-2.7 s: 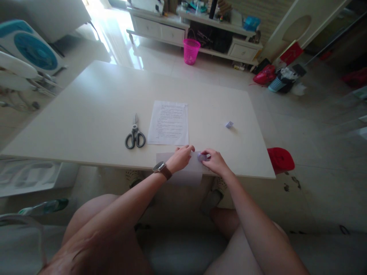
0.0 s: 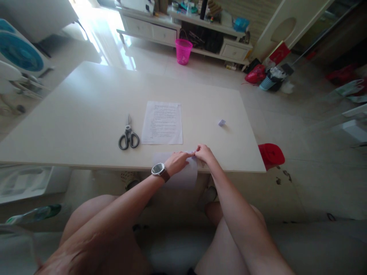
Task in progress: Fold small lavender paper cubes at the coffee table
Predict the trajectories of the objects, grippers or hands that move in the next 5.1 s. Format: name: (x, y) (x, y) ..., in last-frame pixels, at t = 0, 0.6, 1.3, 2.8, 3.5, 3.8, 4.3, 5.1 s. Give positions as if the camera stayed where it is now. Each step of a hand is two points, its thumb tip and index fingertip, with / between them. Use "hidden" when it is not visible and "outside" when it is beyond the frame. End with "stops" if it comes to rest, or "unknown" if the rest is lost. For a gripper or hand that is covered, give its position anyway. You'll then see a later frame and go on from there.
small lavender paper punch: (193, 156) (194, 155) (207, 146) (208, 145) (201, 152) (199, 152) (198, 152) (195, 156)
left hand: (187, 162)/(195, 154) (186, 162)/(191, 147) (186, 162)/(190, 153) (185, 162)/(189, 154) (183, 159)/(187, 151) (183, 153)/(186, 152) (182, 147)/(185, 147) (182, 149)/(186, 149)
right hand: (194, 154)/(196, 153) (195, 154)/(197, 153) (204, 147)/(206, 148) (207, 141)/(207, 145) (199, 154)/(200, 152) (198, 155)/(198, 153) (197, 156)/(197, 152) (194, 159)/(195, 156)

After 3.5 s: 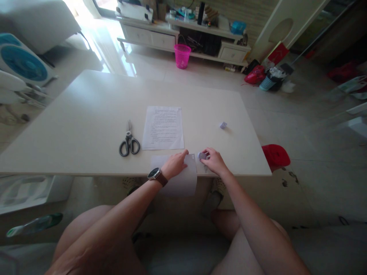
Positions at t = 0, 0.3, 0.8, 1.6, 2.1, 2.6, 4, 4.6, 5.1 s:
small lavender paper punch: (203, 156) (201, 157) (199, 157) (197, 161) (197, 161) (195, 161) hidden (196, 159) (202, 156)
left hand: (185, 165)/(188, 156) (184, 158)/(188, 156) (183, 152)/(187, 152) (184, 154)/(188, 154) (187, 165)/(191, 155) (187, 166)/(191, 157) (187, 166)/(194, 165) (186, 168)/(192, 158) (186, 168)/(193, 158)
right hand: (201, 159)/(202, 156) (200, 159)/(200, 157) (199, 160)/(199, 157) (196, 164)/(197, 160) (196, 165)/(195, 160) (196, 159)/(197, 159) (194, 159)/(195, 159) (198, 158)/(200, 158) (201, 158)/(201, 155)

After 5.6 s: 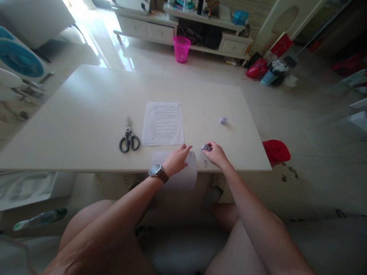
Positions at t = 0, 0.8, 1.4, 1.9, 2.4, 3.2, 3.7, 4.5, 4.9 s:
left hand: (186, 163)/(192, 149) (183, 157)/(188, 158) (185, 159)/(187, 159) (189, 158)/(188, 158) (188, 159)/(188, 159) (190, 158)/(191, 160) (190, 158)/(191, 160) (192, 158)/(196, 159) (192, 158)/(195, 159)
right hand: (204, 151)/(205, 148) (196, 162)/(190, 158) (193, 164)/(190, 163) (196, 161)/(189, 160) (195, 160)/(191, 161) (193, 159)/(191, 160) (193, 158)/(191, 160) (195, 159)/(193, 160) (196, 156)/(194, 157)

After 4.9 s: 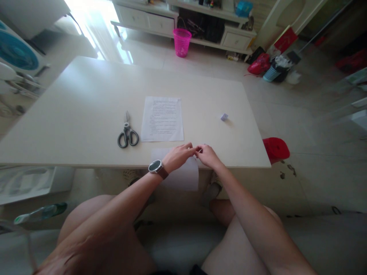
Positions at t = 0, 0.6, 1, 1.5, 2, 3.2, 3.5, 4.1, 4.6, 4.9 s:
small lavender paper punch: (206, 147) (206, 147) (206, 147) (206, 147) (206, 146) (204, 145) (202, 145) (202, 146) (199, 150) (199, 152)
blank white paper sheet: (175, 168) (177, 167) (177, 167) (176, 167) (182, 162) (173, 159) (173, 160) (173, 160) (175, 161) (175, 164)
left hand: (192, 154)/(194, 155) (192, 154)/(192, 157) (192, 155)/(192, 157) (190, 151)/(195, 147) (189, 149)/(194, 143) (181, 141)/(188, 143) (181, 141)/(187, 143) (181, 140)/(187, 142) (185, 151)/(188, 144) (185, 156)/(188, 147)
right hand: (196, 152)/(194, 154) (216, 135)/(216, 135) (221, 129)/(220, 127) (205, 151)/(204, 145) (195, 153)/(192, 153) (205, 149)/(204, 145) (201, 149)/(203, 144) (201, 149)/(203, 145) (200, 153)/(198, 149) (200, 155)/(196, 151)

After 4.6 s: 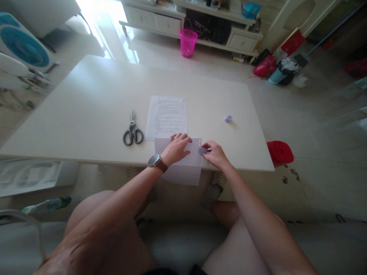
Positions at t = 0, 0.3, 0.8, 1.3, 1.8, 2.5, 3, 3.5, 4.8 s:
small lavender paper punch: (202, 150) (202, 152) (200, 151) (198, 150) (199, 149) (199, 150) (206, 146) (213, 142) (208, 147)
left hand: (189, 151)/(192, 144) (188, 156)/(192, 147) (189, 157)/(195, 151) (189, 157)/(200, 147) (188, 155)/(203, 150) (188, 155)/(202, 150) (190, 157)/(195, 153) (190, 158)/(195, 154) (192, 164)/(196, 150)
right hand: (203, 154)/(201, 149) (203, 155)/(199, 151) (202, 151)/(201, 150) (199, 149)/(199, 148) (199, 149)/(200, 149) (198, 150)/(199, 149) (205, 146)/(207, 144) (211, 141)/(212, 143) (206, 150)/(208, 148)

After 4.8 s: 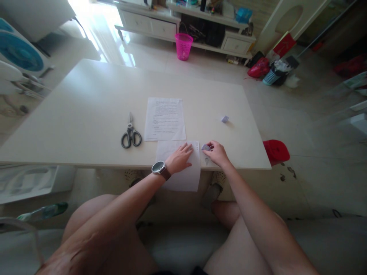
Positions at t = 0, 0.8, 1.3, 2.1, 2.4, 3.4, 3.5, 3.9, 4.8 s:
small lavender paper punch: (206, 147) (204, 150) (203, 150) (204, 148) (205, 148) (203, 149) (202, 149) (201, 151) (199, 151)

